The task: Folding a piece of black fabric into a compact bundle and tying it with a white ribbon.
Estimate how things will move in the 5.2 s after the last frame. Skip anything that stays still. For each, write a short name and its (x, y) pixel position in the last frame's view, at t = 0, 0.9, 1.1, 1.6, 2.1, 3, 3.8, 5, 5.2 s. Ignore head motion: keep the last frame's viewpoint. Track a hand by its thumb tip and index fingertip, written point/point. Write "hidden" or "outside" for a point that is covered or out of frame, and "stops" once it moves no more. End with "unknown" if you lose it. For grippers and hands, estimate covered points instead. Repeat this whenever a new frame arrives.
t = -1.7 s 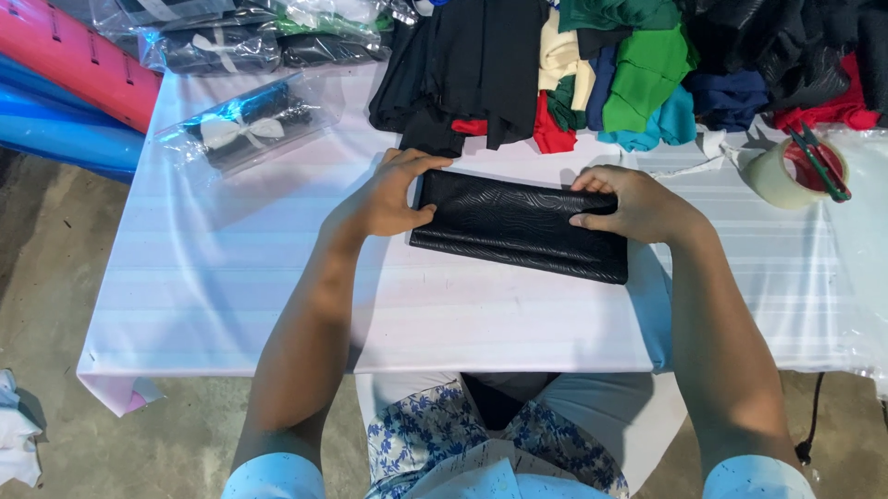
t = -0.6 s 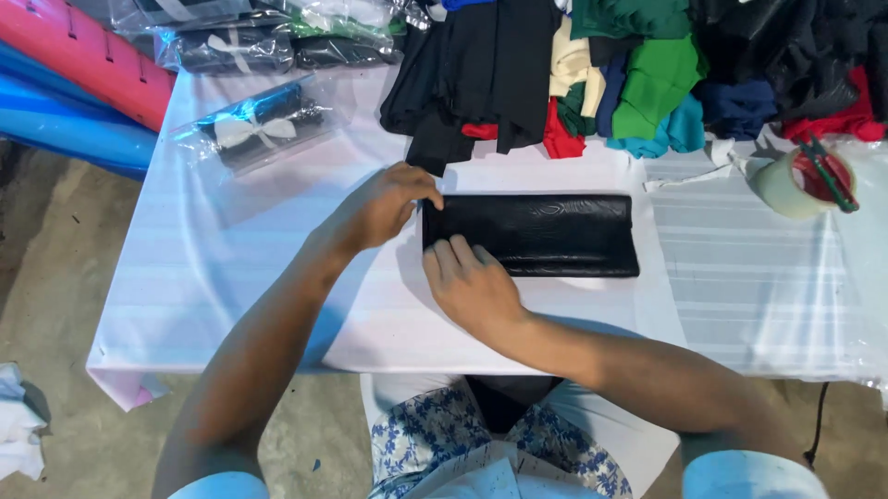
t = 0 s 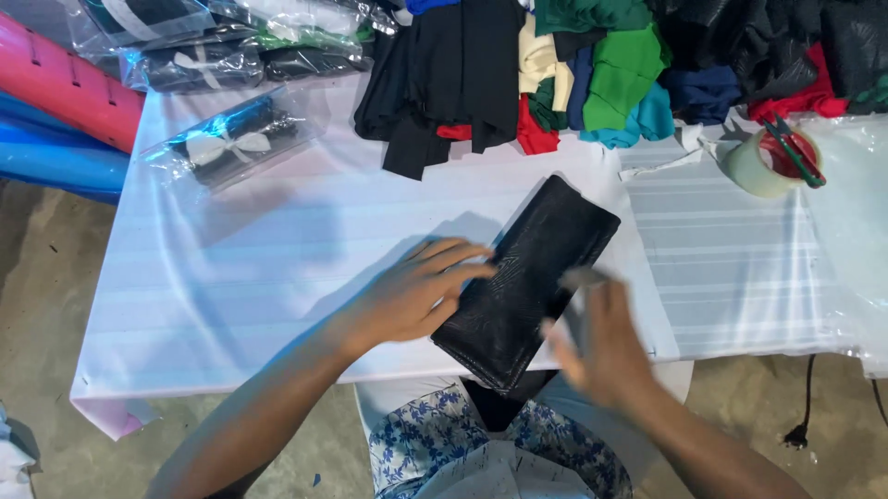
black textured fabric: (526, 283) (506, 278) (504, 262) (502, 262) (505, 261) (507, 263) (510, 286) (517, 272) (517, 271)
left hand: (459, 288)/(492, 278) (542, 332)/(526, 268) (536, 314)/(525, 255) (455, 313)/(478, 314) (463, 324)/(486, 304) (466, 343)/(487, 323) (477, 379)/(494, 357) (477, 311)/(486, 297) (480, 293)/(487, 292)
right hand: (549, 329)/(566, 283) (521, 195)/(523, 159) (519, 185)/(522, 149) (559, 280)/(531, 279) (567, 318)/(536, 303) (576, 336)/(536, 311) (560, 378)/(535, 351) (576, 312)/(553, 314) (564, 311)/(554, 314)

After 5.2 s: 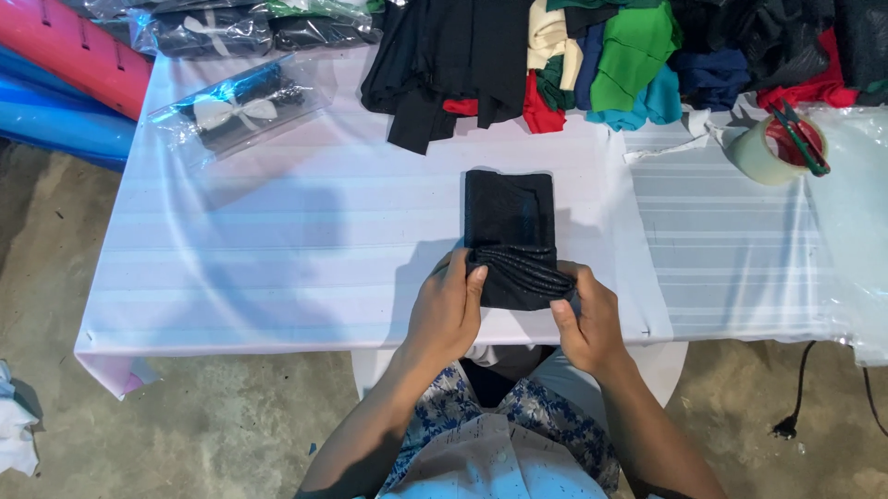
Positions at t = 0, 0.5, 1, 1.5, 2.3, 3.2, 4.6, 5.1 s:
black textured fabric: (515, 247) (515, 241) (510, 240) (512, 239) (515, 241) (520, 211) (507, 197) (506, 193)
left hand: (477, 266)/(484, 266) (474, 237)/(480, 249) (477, 237)/(480, 243) (476, 240)/(493, 227) (483, 300)/(494, 250) (481, 195)/(487, 193) (475, 166)/(486, 176) (463, 164)/(481, 159)
right hand: (559, 287)/(549, 291) (564, 247)/(550, 281) (559, 241)/(563, 229) (562, 252)/(540, 246) (541, 306)/(536, 258) (554, 193)/(552, 187) (520, 155)/(538, 163) (546, 142)/(538, 166)

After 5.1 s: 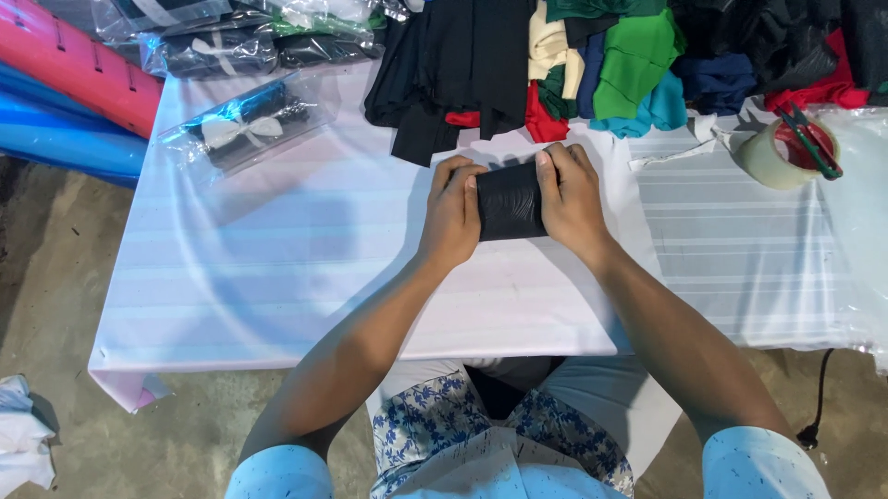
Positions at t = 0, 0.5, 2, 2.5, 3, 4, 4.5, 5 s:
black textured fabric: (511, 202) (510, 198) (499, 209) (501, 214) (504, 198) (517, 230) (520, 220) (522, 221)
left hand: (467, 175)/(485, 169) (455, 175)/(457, 150) (457, 178)/(480, 169) (469, 172)/(487, 177) (447, 171)/(473, 181) (538, 254)/(505, 146) (526, 243)/(491, 146) (532, 247)/(507, 193)
right hand: (550, 151)/(543, 174) (545, 204)/(538, 178) (500, 192)/(504, 191) (540, 164)/(519, 174) (528, 179)/(528, 152) (498, 247)/(530, 206) (512, 237)/(549, 197) (518, 226)/(552, 191)

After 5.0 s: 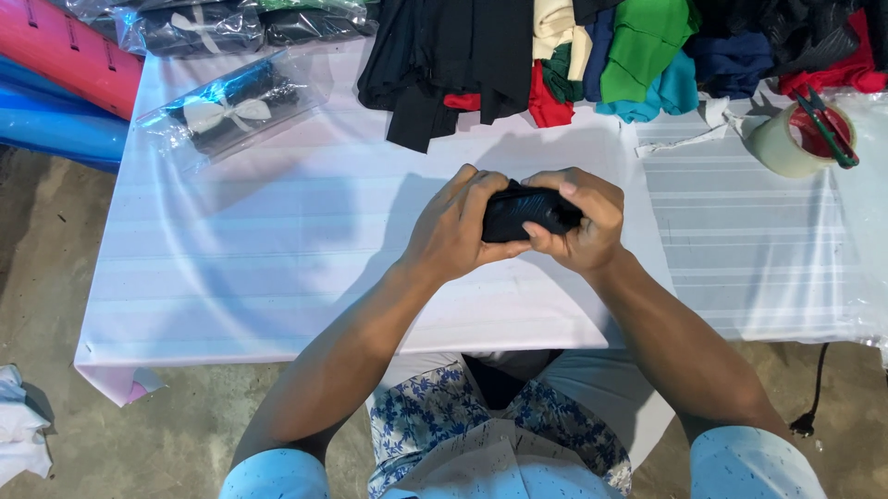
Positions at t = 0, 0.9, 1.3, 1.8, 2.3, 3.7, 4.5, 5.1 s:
black textured fabric: (524, 215) (508, 206) (495, 228) (482, 191) (491, 242) (529, 232) (513, 234) (504, 222)
left hand: (535, 242)/(509, 185) (465, 236)/(485, 199) (440, 260)/(474, 200) (428, 180)/(464, 165) (477, 189)/(484, 181) (547, 293)/(524, 149) (522, 237)/(530, 201) (519, 229)/(520, 180)
right hand: (520, 221)/(558, 183) (495, 225)/(511, 189) (467, 258)/(467, 229) (475, 242)/(500, 167) (524, 173)/(493, 180) (510, 200)/(482, 201) (528, 214)/(527, 193) (547, 234)/(533, 180)

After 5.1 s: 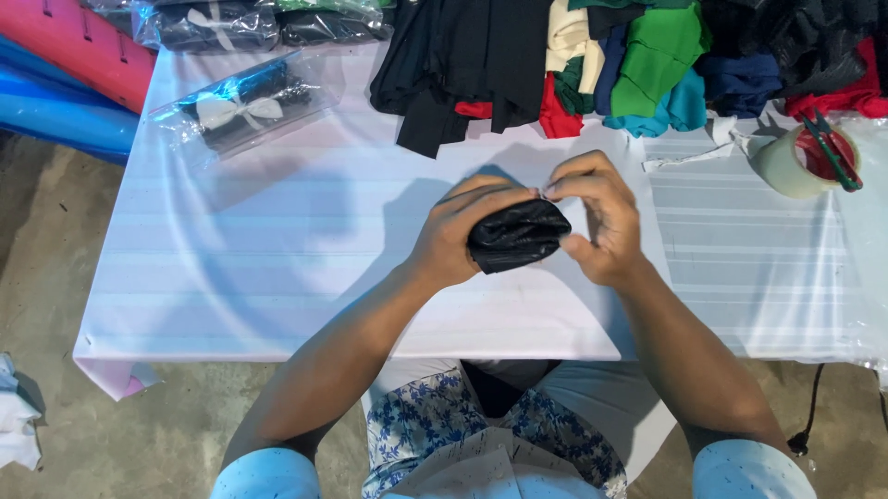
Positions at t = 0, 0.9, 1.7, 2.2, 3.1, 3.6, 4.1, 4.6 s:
black textured fabric: (516, 233) (488, 202) (499, 213) (499, 225) (510, 201) (492, 202) (485, 200) (467, 189)
left hand: (531, 240)/(534, 192) (472, 164)/(463, 181) (464, 167)/(484, 174) (484, 178)/(477, 192) (464, 186)/(444, 127) (520, 199)/(513, 190) (494, 180)/(493, 194) (474, 167)/(471, 170)
right hand: (560, 246)/(546, 192) (470, 255)/(519, 160) (515, 220)/(507, 180) (508, 214)/(504, 183) (559, 170)/(537, 189) (543, 187)/(521, 202) (564, 169)/(520, 182) (667, 165)/(672, 154)

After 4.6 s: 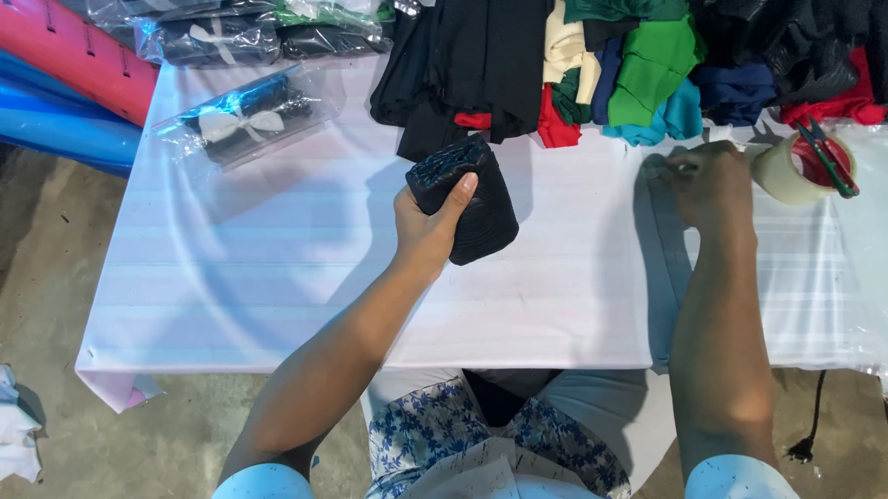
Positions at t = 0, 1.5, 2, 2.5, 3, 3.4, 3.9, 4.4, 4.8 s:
black textured fabric: (465, 200) (497, 227) (480, 201) (472, 197) (477, 216) (496, 233) (507, 220) stops
white ribbon: (683, 168) (547, 182) (518, 209) (496, 241) (495, 205) (473, 195) (500, 258) (506, 252) (515, 237)
left hand: (471, 178)/(468, 181) (504, 215)/(511, 214) (506, 187)/(485, 191) (493, 203)/(479, 173) (501, 252)/(509, 208) (487, 266)/(510, 196) (492, 243)/(503, 211) (500, 214)/(517, 208) (509, 217)/(514, 215)
right hand: (663, 171)/(668, 160) (534, 211)/(520, 171) (522, 216)/(523, 229) (479, 291)/(499, 286) (499, 268)/(521, 269) (504, 267)/(527, 266) (490, 245)/(505, 254) (509, 223)/(522, 244) (530, 196)/(533, 228)

